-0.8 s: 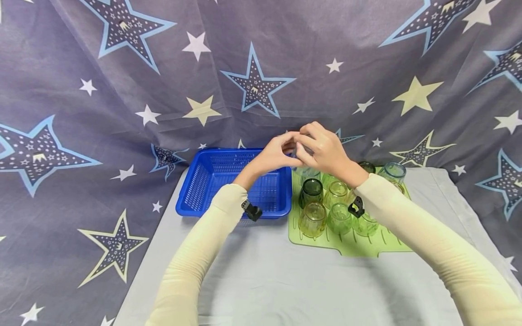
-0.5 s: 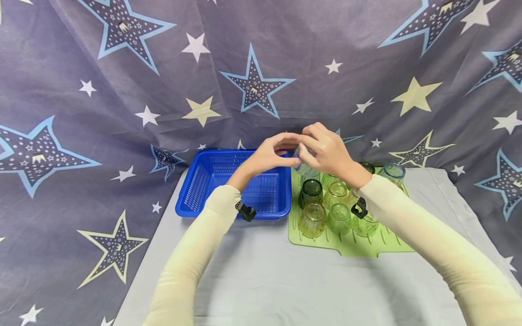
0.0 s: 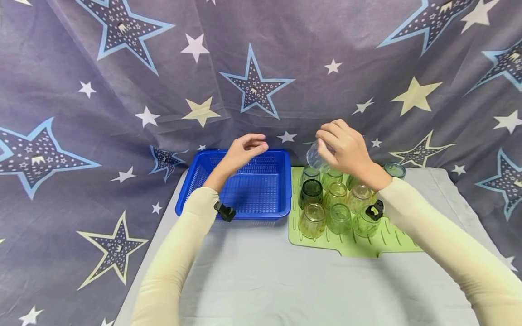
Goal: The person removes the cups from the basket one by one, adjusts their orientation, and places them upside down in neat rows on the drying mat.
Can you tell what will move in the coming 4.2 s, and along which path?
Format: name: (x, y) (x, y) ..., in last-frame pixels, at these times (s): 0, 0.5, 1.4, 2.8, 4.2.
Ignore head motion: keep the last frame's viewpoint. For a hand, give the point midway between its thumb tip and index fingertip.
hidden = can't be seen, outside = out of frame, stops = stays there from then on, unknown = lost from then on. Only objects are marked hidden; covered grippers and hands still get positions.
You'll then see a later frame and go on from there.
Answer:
clear glass cup: (321, 154) (343, 155) (392, 169) (400, 209) (393, 225)
left hand: (259, 143) (216, 148) (185, 171) (182, 175) (183, 175)
right hand: (312, 137) (337, 136) (388, 150) (387, 192) (378, 210)

